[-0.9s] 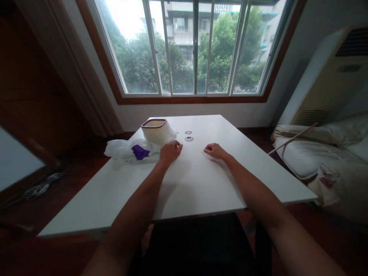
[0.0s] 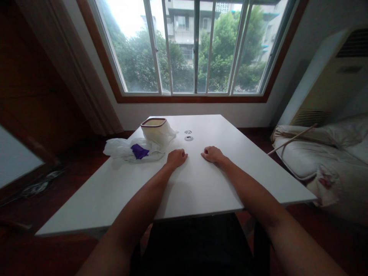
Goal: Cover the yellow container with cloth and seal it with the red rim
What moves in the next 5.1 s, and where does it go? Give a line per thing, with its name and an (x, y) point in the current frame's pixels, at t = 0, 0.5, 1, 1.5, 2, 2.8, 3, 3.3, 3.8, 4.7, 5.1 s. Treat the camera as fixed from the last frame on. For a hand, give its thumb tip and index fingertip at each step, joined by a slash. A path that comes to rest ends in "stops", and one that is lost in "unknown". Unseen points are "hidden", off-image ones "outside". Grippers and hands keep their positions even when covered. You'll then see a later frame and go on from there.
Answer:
yellow plastic container: (155, 131) (155, 128) (185, 135) (198, 140) (199, 139) (194, 139) stops
red rim: (154, 123) (154, 122) (189, 132) (204, 137) (204, 136) (198, 132) (198, 132) (197, 132) (198, 132) (203, 128) (216, 125)
white plastic liner bag: (164, 136) (167, 134) (171, 140) (195, 149) (197, 148) (195, 149) (196, 148) (196, 148) (197, 148) (199, 147) (200, 147)
left hand: (187, 155)/(184, 157) (162, 132)/(157, 123) (188, 145)/(189, 145) (200, 152)/(189, 129) (200, 153)/(188, 128) (195, 151)/(182, 129) stops
right hand: (202, 154)/(205, 156) (203, 154)/(205, 155) (205, 141)/(206, 140) (209, 137)/(210, 143) (209, 137)/(209, 144) (202, 139)/(202, 142) (200, 141)/(200, 142) (201, 141)/(200, 143) (202, 140)/(201, 142) (214, 131)/(211, 135) (228, 125)/(223, 130)

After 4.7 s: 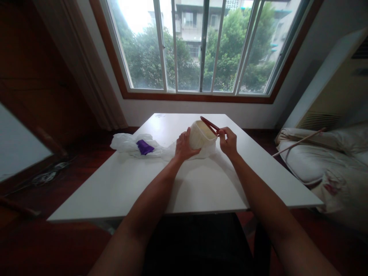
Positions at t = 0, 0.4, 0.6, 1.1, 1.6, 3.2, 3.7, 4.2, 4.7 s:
red rim: (210, 126) (224, 124) (239, 123) (238, 140) (243, 143) stops
white plastic liner bag: (204, 145) (205, 145) (204, 145) (204, 146) (205, 145) (202, 135) (195, 140) (195, 138) (203, 128)
left hand: (199, 150)/(188, 127) (199, 150)/(189, 127) (198, 149)/(187, 127) (198, 149)/(187, 127) (199, 149)/(187, 127) (190, 138)/(191, 139) (187, 150)/(179, 144) (179, 140)/(181, 141) (182, 118)/(183, 116)
right hand: (221, 130)/(217, 134) (235, 124)/(229, 129) (240, 125)/(237, 128) (234, 144)/(234, 145) (226, 135)/(224, 137) (215, 133)/(217, 128) (213, 146)/(218, 135) (217, 141)/(217, 144) (220, 135)/(221, 132)

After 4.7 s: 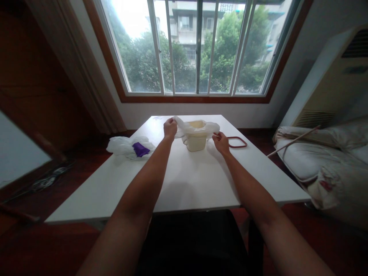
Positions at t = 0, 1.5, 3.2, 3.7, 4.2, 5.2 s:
yellow plastic container: (196, 136) (195, 138) hidden hidden (189, 135) (188, 137)
white plastic liner bag: (197, 129) (202, 128) (202, 129) (217, 125) (213, 130) (208, 137)
left hand: (175, 120)/(177, 118) (195, 147)/(187, 132) unknown
right hand: (213, 136)/(214, 133) (209, 135)/(208, 132) (211, 133)/(209, 136) (236, 123)/(233, 124) (226, 131)/(232, 126) (216, 134)/(216, 137)

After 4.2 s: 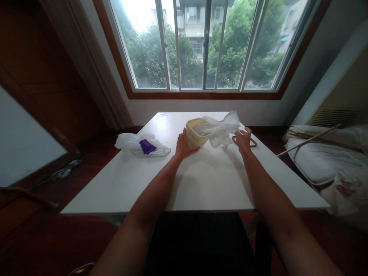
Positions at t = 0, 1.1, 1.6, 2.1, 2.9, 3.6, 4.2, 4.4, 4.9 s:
yellow plastic container: (196, 133) (195, 135) (186, 130) (176, 132) stops
white plastic liner bag: (222, 129) (216, 135) (223, 132) (216, 136) (205, 142) (204, 142) (204, 143) (207, 144) (207, 144)
left hand: (199, 148)/(184, 128) (194, 148)/(187, 127) (190, 142)/(173, 127) (183, 138)/(161, 129) (200, 150)/(200, 148) (202, 149)/(198, 140) (198, 150)/(198, 151) (193, 148)/(194, 148) (186, 137)/(187, 137)
right hand: (236, 130)/(243, 124) (225, 132)/(225, 136) (237, 128)/(233, 130) unknown

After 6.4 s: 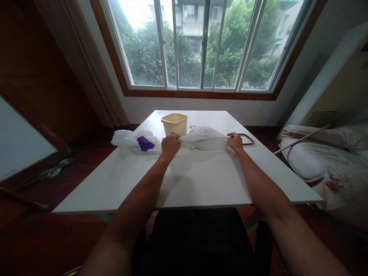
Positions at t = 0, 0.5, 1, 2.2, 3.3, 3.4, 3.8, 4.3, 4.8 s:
white plastic liner bag: (204, 139) (203, 139) (201, 142) (201, 139) (198, 140) (198, 141) (194, 142) (193, 141) (198, 142)
left hand: (177, 139)/(181, 140) (206, 150)/(202, 137) (202, 157)/(190, 144) (197, 154)/(190, 152) (198, 155)/(202, 151) (200, 156)/(205, 152) (201, 154)/(204, 146) (205, 159)/(200, 157) (201, 152)/(201, 150)
right hand: (229, 140)/(227, 136) (213, 136)/(213, 142) (207, 154)/(209, 139) (209, 144)/(212, 141) (202, 155)/(199, 150) (204, 156)/(202, 155) (204, 155)/(200, 153) (207, 151)/(197, 146) (205, 148)/(202, 147)

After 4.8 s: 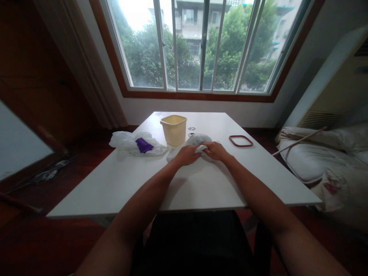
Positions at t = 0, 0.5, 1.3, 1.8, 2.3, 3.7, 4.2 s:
left hand: (200, 153)/(200, 151) (194, 147)/(197, 143) (201, 149)/(201, 141) (203, 149)/(209, 140) (202, 147)/(201, 152) (198, 140)/(201, 146) (203, 146)/(202, 147)
right hand: (204, 149)/(201, 148) (202, 146)/(201, 144) (206, 142)/(205, 146) (209, 138)/(208, 142) (208, 151)/(203, 141) (211, 141)/(208, 137) (201, 147)/(208, 150)

